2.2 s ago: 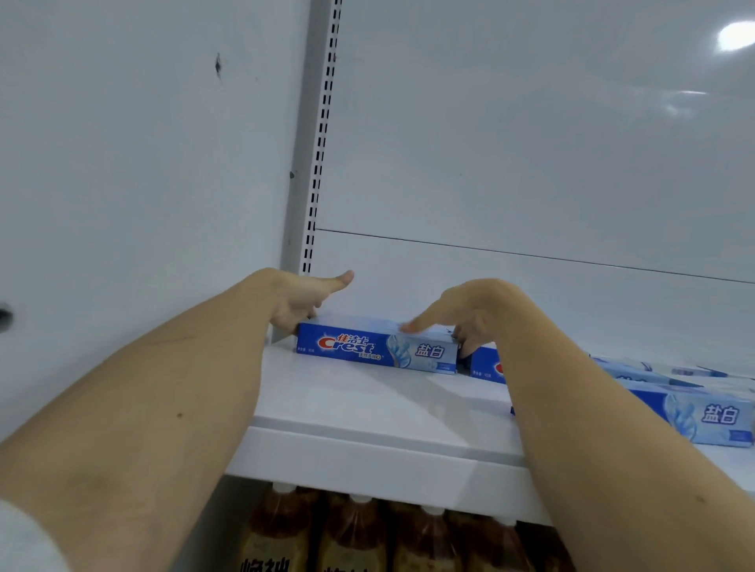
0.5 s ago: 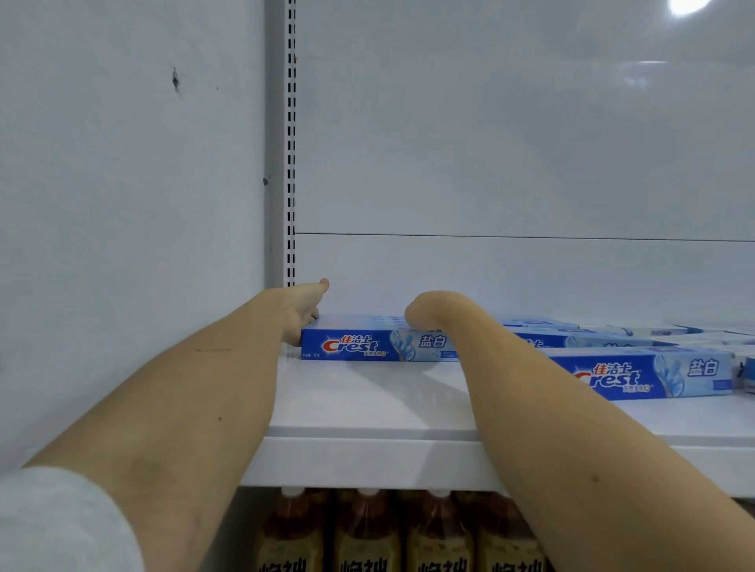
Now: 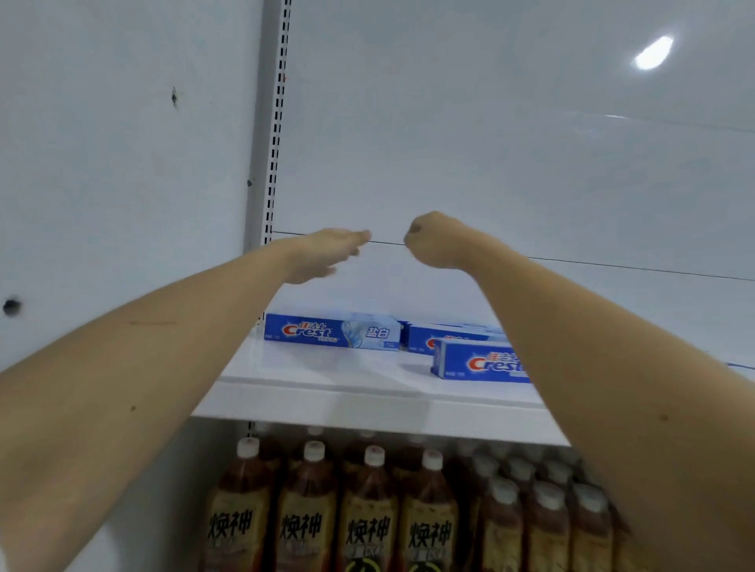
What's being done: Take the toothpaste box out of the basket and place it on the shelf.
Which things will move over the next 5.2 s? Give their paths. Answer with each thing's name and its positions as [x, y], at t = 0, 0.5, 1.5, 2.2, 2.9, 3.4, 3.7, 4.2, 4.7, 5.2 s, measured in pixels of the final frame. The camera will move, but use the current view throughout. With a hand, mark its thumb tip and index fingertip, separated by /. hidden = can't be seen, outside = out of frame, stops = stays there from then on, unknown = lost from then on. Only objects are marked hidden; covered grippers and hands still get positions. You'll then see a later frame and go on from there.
blue Crest toothpaste box: [501, 363] [541, 369] [485, 344] [477, 345] [477, 345] [478, 345] [477, 344] [479, 344] [478, 344] [471, 341]
left hand: [380, 241]/[369, 252] [470, 360]/[469, 334] [442, 334]/[426, 315] [399, 316]/[395, 316] [397, 319]/[407, 312] [402, 320]/[407, 311] [398, 316]/[409, 312] [407, 318]/[416, 313] [401, 314]/[408, 316] [431, 348]/[433, 317]
right hand: [421, 240]/[422, 243] [566, 370]/[545, 335] [516, 353]/[505, 331] [452, 313]/[456, 326] [493, 310]/[494, 315] [507, 312]/[504, 320] [517, 311]/[505, 312] [519, 308]/[511, 315] [496, 312]/[501, 318] [497, 302]/[501, 321]

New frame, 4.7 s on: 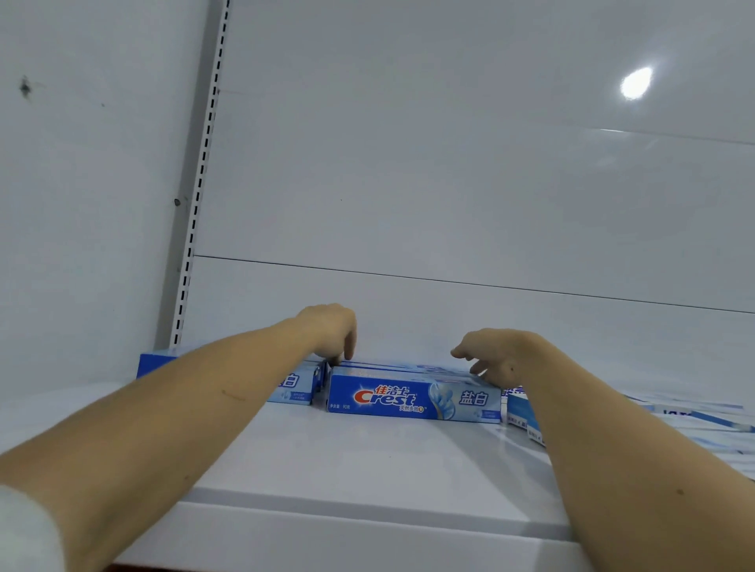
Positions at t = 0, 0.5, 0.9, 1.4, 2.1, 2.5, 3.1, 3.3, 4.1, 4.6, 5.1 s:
blue Crest toothpaste box: [415, 397] [400, 395] [401, 393] [398, 394] [395, 393] [351, 382] stops
white and blue toothpaste box: hidden hidden hidden hidden hidden outside outside outside [617, 436] stops
left hand: [336, 354]/[348, 356] [358, 401]/[375, 358] [351, 347]/[313, 371] [354, 340]/[320, 372] [399, 345]/[369, 388] [452, 310]/[417, 321] outside/[705, 400] outside/[689, 421] [593, 360]/[532, 353] [533, 349]/[474, 372] [512, 345]/[458, 361]
right hand: [453, 353]/[463, 360] [452, 340]/[462, 364] [456, 361]/[461, 373] [447, 361]/[453, 375] [436, 322]/[448, 325] [455, 310]/[445, 305] outside outside [650, 373]/[644, 375] [581, 362]/[589, 360] [570, 369]/[579, 372]

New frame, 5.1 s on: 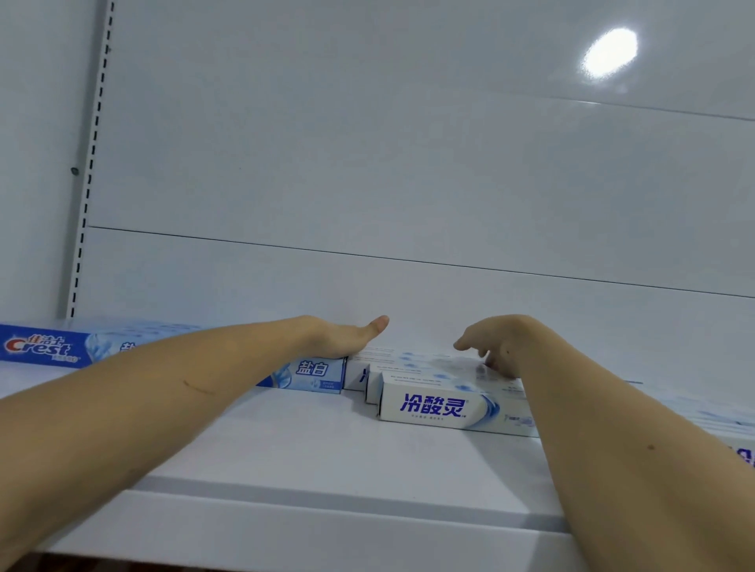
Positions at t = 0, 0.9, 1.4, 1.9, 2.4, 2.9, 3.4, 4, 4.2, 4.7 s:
white and blue toothpaste box: [470, 408] [471, 402] [460, 404] [447, 406] [442, 410] stops
white and blue toothpaste box: [741, 454] [741, 454] [741, 454] [741, 454] [741, 454] [741, 454] [720, 434] [699, 428] [640, 424] [625, 424]
left hand: [393, 317]/[361, 335] [403, 325]/[369, 350] unknown
right hand: [458, 343]/[477, 346] [525, 377]/[538, 396] unknown

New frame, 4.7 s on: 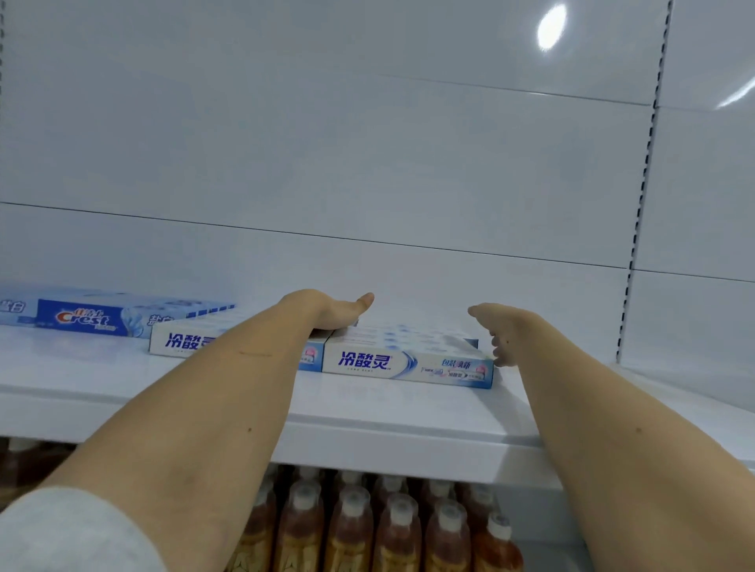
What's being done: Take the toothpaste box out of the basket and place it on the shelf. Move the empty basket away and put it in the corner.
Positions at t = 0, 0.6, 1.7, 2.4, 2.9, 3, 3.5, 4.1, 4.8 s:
left hand: [378, 298]/[342, 335] [380, 300]/[337, 319] [312, 290]/[326, 267] outside outside unknown
right hand: [469, 310]/[481, 324] [449, 311]/[452, 341] [343, 277]/[326, 274] outside outside outside outside outside unknown

